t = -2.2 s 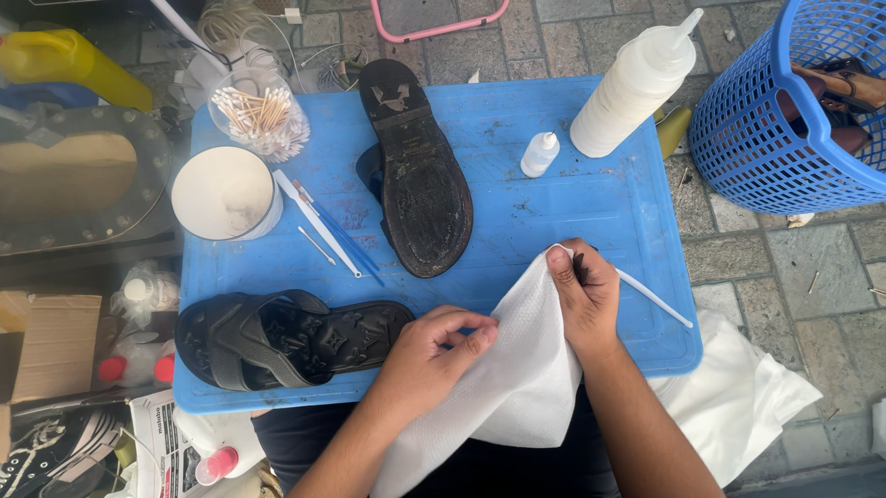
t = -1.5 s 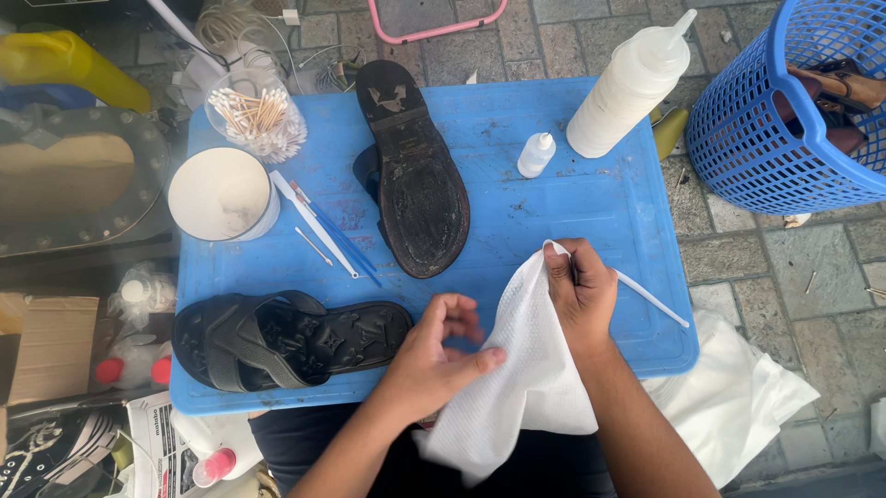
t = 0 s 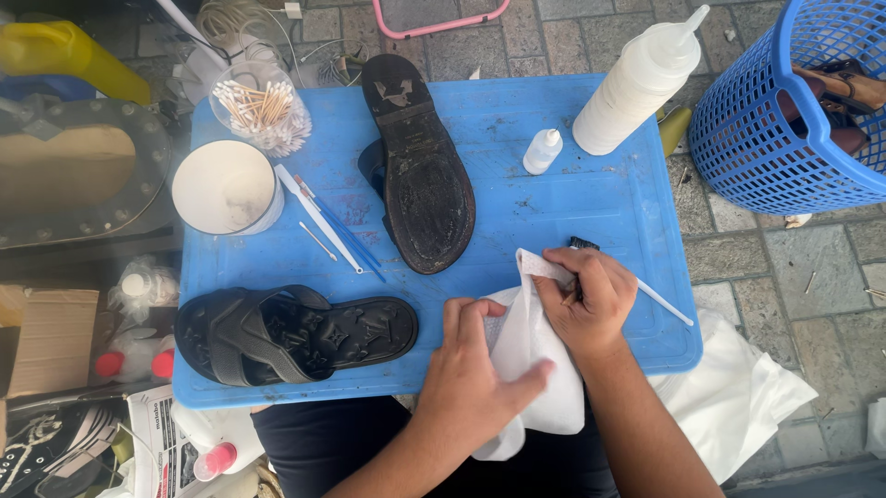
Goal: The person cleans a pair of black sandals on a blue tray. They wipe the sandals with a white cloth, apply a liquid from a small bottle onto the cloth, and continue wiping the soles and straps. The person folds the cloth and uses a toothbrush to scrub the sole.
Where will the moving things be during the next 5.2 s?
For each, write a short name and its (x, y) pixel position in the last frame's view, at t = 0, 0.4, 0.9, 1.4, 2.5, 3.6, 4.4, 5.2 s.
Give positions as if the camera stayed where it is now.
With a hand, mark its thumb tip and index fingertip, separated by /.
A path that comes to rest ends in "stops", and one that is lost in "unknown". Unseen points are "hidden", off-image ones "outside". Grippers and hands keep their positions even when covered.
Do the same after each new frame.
large white cloth: (533, 353) (497, 362) (464, 349) (499, 336) (523, 338) (169, 442) outside outside
black thread snips: (574, 288) (574, 276) (582, 246) (540, 257) (608, 312) (396, 419) (390, 393) (507, 315)
left hand: (546, 370)/(495, 316) (466, 314)/(473, 305) (445, 311)/(449, 276) (469, 372)/(482, 305) (527, 300)/(499, 266) (152, 451)/(134, 422) (128, 482)/(123, 473) (363, 313)/(373, 302)
right hand: (533, 267)/(554, 256) (534, 262)/(556, 246) (549, 225)/(569, 221) (509, 244)/(533, 236) (571, 316)/(583, 314) (345, 464)/(316, 436) (343, 428)/(332, 419) (453, 331)/(452, 316)

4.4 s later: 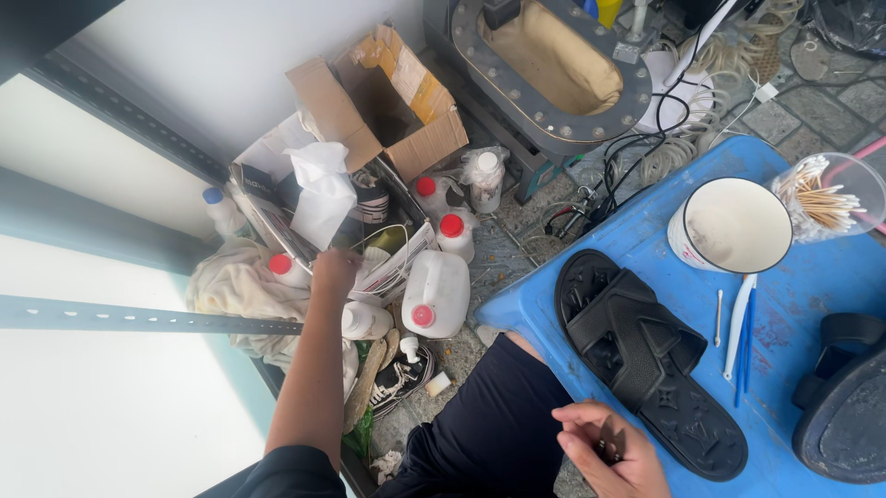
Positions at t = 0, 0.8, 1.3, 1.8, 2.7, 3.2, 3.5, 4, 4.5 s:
white cloth strip: hidden outside outside outside outside (809, 476) (802, 471) (858, 492) outside
crumpled white cloth scrap: hidden hidden (815, 469) outside (823, 496) outside (843, 219) hidden hidden
black thread snips: (606, 450) outside outside outside outside stops
left hand: (357, 257)/(359, 248) (767, 434)/(785, 437) (762, 405)/(757, 404) outside (778, 479)/(815, 461) (837, 189)/outside (800, 196)/(823, 197) (794, 198)/(799, 193) outside/(876, 251)
right hand: (566, 434)/(562, 416) outside outside outside (767, 496)/(797, 490) (823, 470)/(842, 469) (816, 469)/(831, 464) (868, 489)/outside outside

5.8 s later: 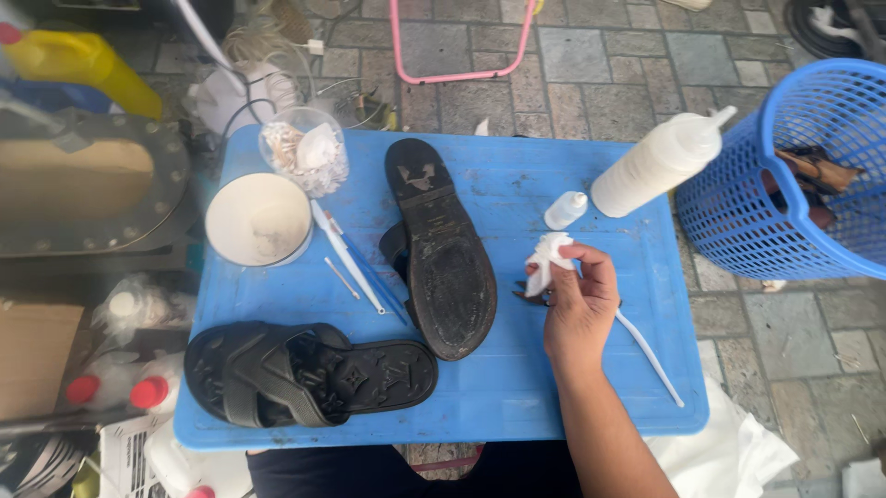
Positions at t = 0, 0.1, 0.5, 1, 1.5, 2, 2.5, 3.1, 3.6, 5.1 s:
white cloth strip: (548, 259) (546, 254) (525, 261) (462, 240) (468, 248) (485, 257) (474, 257) (489, 270) (476, 281) (471, 350)
small dropper bottle: (565, 210) (565, 210) (565, 210) (565, 210) (554, 240) (526, 266) (558, 226) stops
left hand: (461, 403)/(451, 361) (465, 407)/(454, 361) (490, 315)/(465, 254) (455, 241)/(455, 224) (469, 259)/(464, 235) (469, 263)/(461, 252) (467, 254)/(458, 248) (465, 257)/(466, 262) (466, 277)/(452, 277) (471, 302)/(459, 286)
right hand: (557, 263)/(565, 248) (560, 266)/(562, 248) (537, 270)/(545, 264) (549, 246)/(599, 213) (542, 253)/(558, 227) (517, 288)/(527, 252) (540, 240)/(564, 217) (507, 280)/(524, 251) (499, 302)/(502, 261) (502, 274)/(493, 277)

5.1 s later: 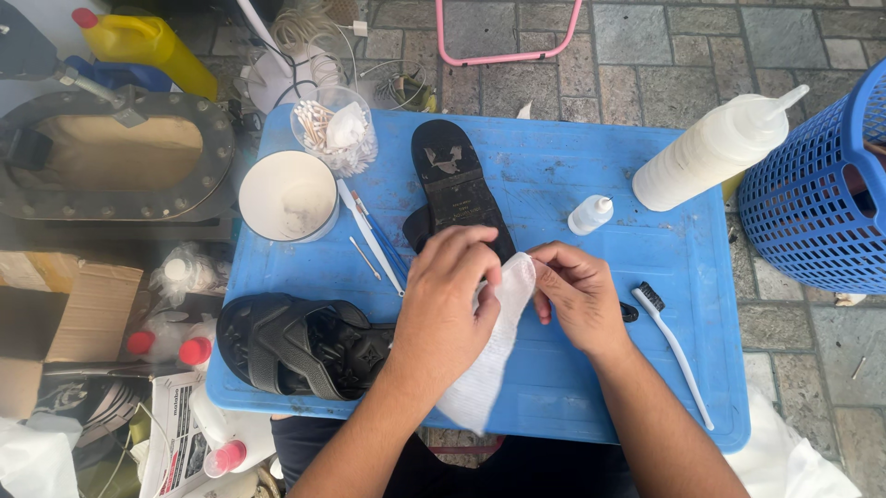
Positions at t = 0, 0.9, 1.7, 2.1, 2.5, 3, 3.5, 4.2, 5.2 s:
white cloth strip: (496, 339) (510, 330) (491, 338) (483, 339) (509, 338) (504, 309) (517, 288) (497, 274) (492, 294)
small dropper bottle: (590, 214) (590, 214) (590, 214) (590, 214) (590, 214) (590, 214) (590, 214) (589, 212) (550, 257)
left hand: (497, 290)/(486, 272) (508, 288)/(497, 290) (499, 277)/(508, 279) (500, 277)/(502, 271) (506, 329)/(504, 298) (501, 276)/(504, 253) (515, 277)/(489, 229) (507, 284)/(497, 257) (493, 287)/(470, 256)
right hand: (534, 263)/(524, 266) (531, 263)/(539, 253) (548, 267)/(545, 249) (524, 269)/(516, 263) (532, 260)/(536, 250) (521, 296)/(507, 284) (522, 275)/(521, 276) (575, 227)/(619, 198) (543, 280)/(544, 250)

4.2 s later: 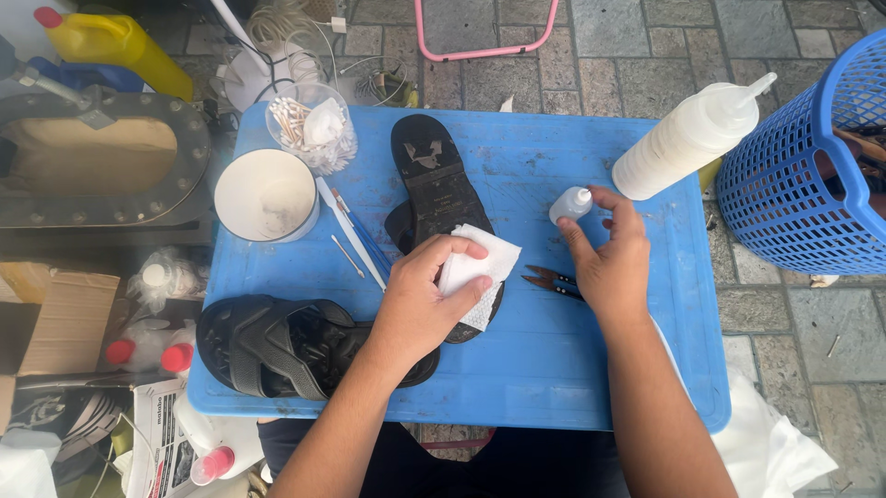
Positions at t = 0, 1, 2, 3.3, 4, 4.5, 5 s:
white cloth strip: (480, 271) (477, 291) (473, 289) (467, 283) (459, 271) (467, 281) (460, 279)
small dropper bottle: (570, 206) (533, 253) (540, 250) (539, 250) (542, 251) (537, 248) (542, 239)
left hand: (491, 280)/(480, 254) (477, 284)/(454, 254) (470, 277)/(440, 256) (462, 272)/(436, 252) (450, 268)/(445, 244) (459, 276)/(454, 247) (455, 277)/(448, 244)
right hand: (558, 221)/(601, 192) (527, 276)/(527, 245) (535, 267)/(535, 242) (532, 267)/(533, 243) (537, 268)/(535, 245) (527, 266)/(532, 240) (526, 260)/(543, 228)

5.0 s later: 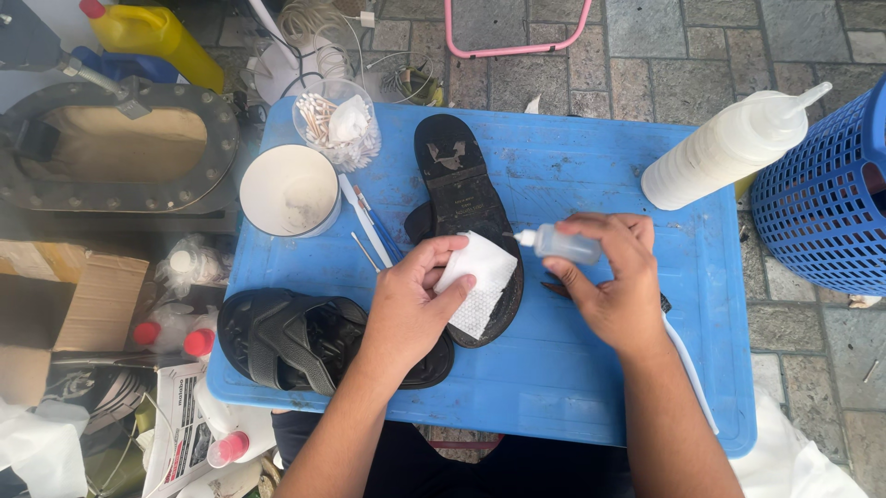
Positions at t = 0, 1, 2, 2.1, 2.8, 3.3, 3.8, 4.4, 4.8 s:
white cloth strip: (476, 281) (515, 286) (483, 283) (480, 279) (462, 264) (478, 250) (482, 249) (487, 251) (478, 268)
small dropper bottle: (562, 243) (607, 226) stops
black sandal: (464, 216) (464, 216) (484, 239) (483, 241) (482, 226) (482, 230) (482, 231) (487, 234) (489, 237)
left hand: (471, 279)/(465, 244) (514, 291)/(502, 277) (506, 357)/(437, 252) (509, 362)/(438, 254) (510, 362)/(440, 254) (512, 367)/(441, 256) (511, 371)/(442, 258) (495, 380)/(443, 262) (497, 380)/(446, 263)
right hand: (544, 264)/(564, 232) (532, 289)/(533, 279) (506, 300)/(488, 277) (501, 295)/(484, 272) (478, 272)/(471, 249) (490, 259)/(483, 241) (494, 258)/(479, 240) (494, 258)/(482, 237) (482, 282)/(468, 261)

